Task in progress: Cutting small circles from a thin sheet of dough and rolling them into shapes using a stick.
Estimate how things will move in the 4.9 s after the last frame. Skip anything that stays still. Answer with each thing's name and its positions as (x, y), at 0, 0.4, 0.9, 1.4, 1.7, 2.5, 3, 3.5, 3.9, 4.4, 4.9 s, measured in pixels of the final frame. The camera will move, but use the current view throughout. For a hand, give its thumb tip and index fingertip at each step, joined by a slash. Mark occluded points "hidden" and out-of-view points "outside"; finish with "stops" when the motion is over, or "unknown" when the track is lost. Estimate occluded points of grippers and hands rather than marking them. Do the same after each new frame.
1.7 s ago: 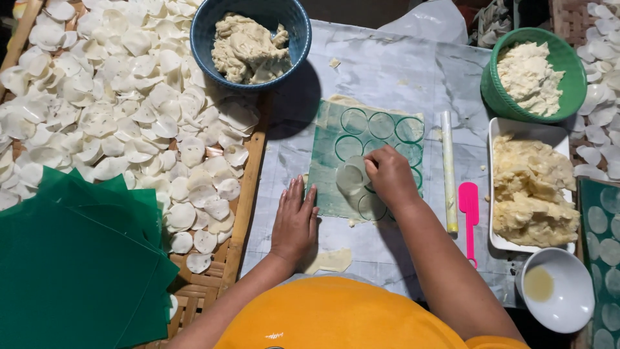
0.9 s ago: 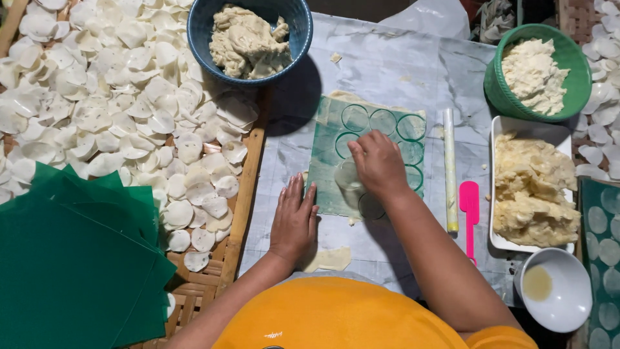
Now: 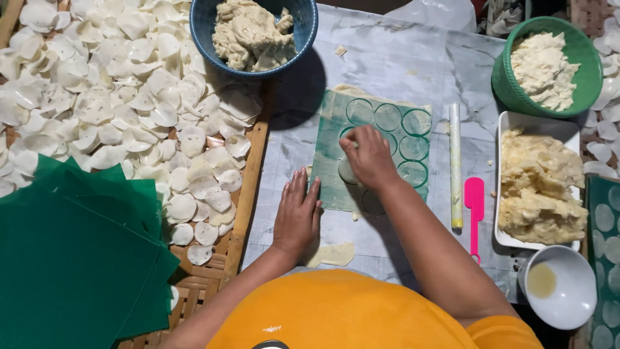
clear plastic cup cutter: (351, 168) (354, 170) (353, 200) (351, 199) (350, 199) (345, 196) (348, 199) (341, 184) (329, 180) stops
left hand: (322, 201)/(319, 177) (323, 201)/(319, 177) (322, 201)/(319, 177) (323, 201)/(319, 177) (323, 201)/(318, 177) (322, 200)/(318, 176) (321, 203)/(324, 178) (320, 202)/(312, 177) (321, 202)/(310, 177) (317, 199)/(308, 174) (336, 203)/(304, 157)
right hand: (342, 141)/(352, 143) (365, 160)/(367, 155) (366, 191)/(363, 186) (365, 191)/(362, 186) (364, 192)/(361, 186) (343, 180)/(346, 185) (346, 181)/(347, 178) (349, 170)/(349, 168) (339, 165)/(337, 162) (334, 165)/(335, 162) (339, 165)/(333, 150)

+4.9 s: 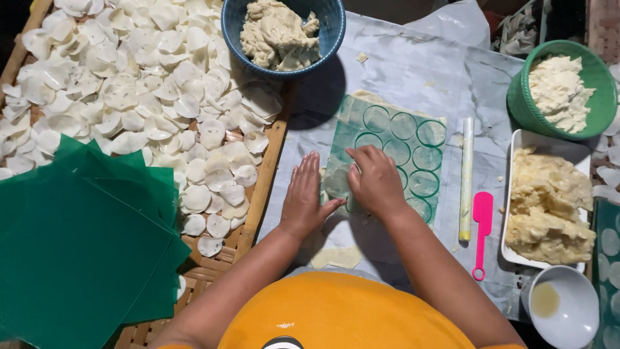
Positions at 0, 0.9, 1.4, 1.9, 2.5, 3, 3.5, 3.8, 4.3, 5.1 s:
clear plastic cup cutter: (339, 181) (341, 182) (342, 182) (351, 152) (347, 152) (347, 152) (341, 154) hidden hidden (366, 108)
left hand: (346, 204)/(318, 156) (320, 206)/(304, 168) (327, 202)/(304, 169) stops
right hand: (352, 166)/(347, 151) (321, 168)/(325, 166) (329, 192)/(337, 156) (354, 160)/(351, 127) (349, 163)/(345, 132) (348, 164)/(342, 132) (327, 137)/(339, 139) (334, 133)/(338, 136) (331, 138)/(338, 139) (371, 123)/(373, 86)

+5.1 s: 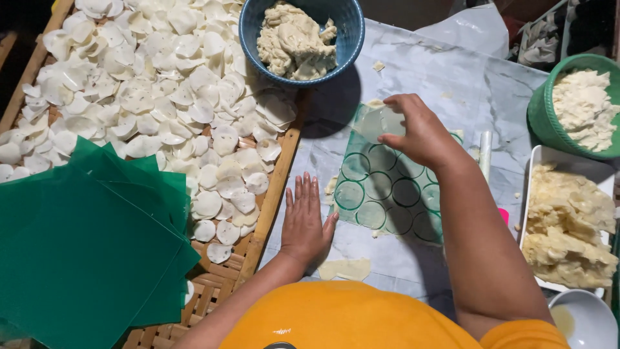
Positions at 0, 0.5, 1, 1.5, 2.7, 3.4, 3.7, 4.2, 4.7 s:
clear plastic cup cutter: (380, 124) (372, 135) (368, 134) (367, 133) hidden hidden (363, 134) (505, 182) (514, 196)
right hand: (384, 140)/(388, 102) (376, 149)/(368, 116) (372, 147)/(364, 114) (369, 146)/(363, 112) (350, 116)/(357, 122) (349, 114)/(355, 117) (342, 138)/(361, 109) (500, 178)/(526, 161) (407, 137)/(410, 133)

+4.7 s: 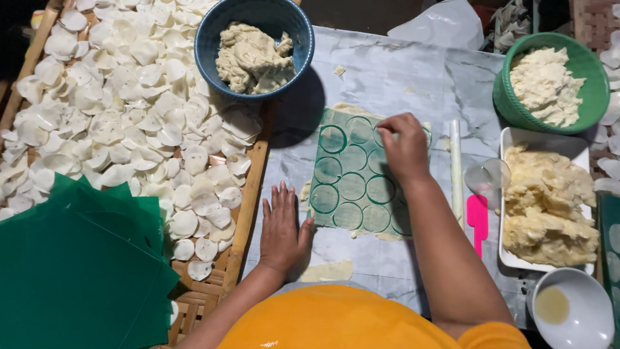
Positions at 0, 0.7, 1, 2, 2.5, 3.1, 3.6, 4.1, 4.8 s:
bunch of dough trimmings: (360, 111) (332, 105) (330, 105) (409, 91) (431, 93) (451, 108) (461, 138) (466, 163) (463, 199)
left hand: (315, 218)/(293, 187) (311, 219)/(308, 193) stops
right hand: (377, 132)/(379, 128) (329, 127)/(336, 123) (336, 115)/(340, 118) (422, 89)/(412, 80) (424, 108)/(425, 102) (439, 120)/(444, 116) (447, 149)/(449, 148) (447, 169)/(450, 169) (446, 195)/(447, 192)

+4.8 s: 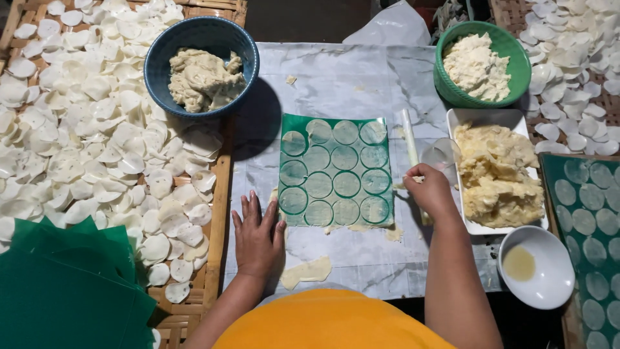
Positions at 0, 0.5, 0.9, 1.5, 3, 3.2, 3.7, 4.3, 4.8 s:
bunch of dough trimmings: (413, 181) (395, 167) (417, 182) (403, 192) (391, 237) (377, 228) (359, 236) (348, 227) (311, 226)
right hand: (407, 182)/(408, 179) (389, 168)/(394, 167) (407, 180)/(411, 174) (394, 191)/(397, 191) (378, 238)/(383, 232) (369, 230)/(374, 220) (352, 239)/(359, 224) (341, 229)/(345, 223) (302, 229)/(304, 218)

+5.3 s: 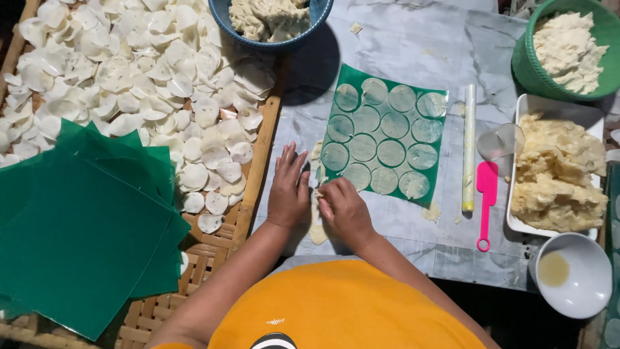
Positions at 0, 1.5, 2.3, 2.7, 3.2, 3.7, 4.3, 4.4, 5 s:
bunch of dough trimmings: (318, 196) (319, 206) (309, 227) (332, 229) (356, 236) (401, 235) (394, 223) (377, 226) (387, 223)
small dough scrap: (316, 151) (316, 151) (316, 151) (316, 151) (316, 151) (306, 157) (298, 140) (339, 177) hidden
left hand: (310, 172)/(308, 151) (310, 216)/(312, 204) (311, 234)/(306, 222) (330, 241)/(334, 221) (318, 211)/(322, 201) (300, 169)/(312, 151) (294, 138)/(295, 135) (329, 181)/(335, 173) (315, 174)/(311, 169)
right hand: (320, 200)/(320, 193) (329, 210)/(324, 201) (311, 238)/(310, 218) (330, 242)/(331, 229) (349, 243)/(352, 241) (405, 233)/(395, 229) (387, 229)/(387, 206) (384, 215)/(375, 201) (388, 211)/(388, 203)

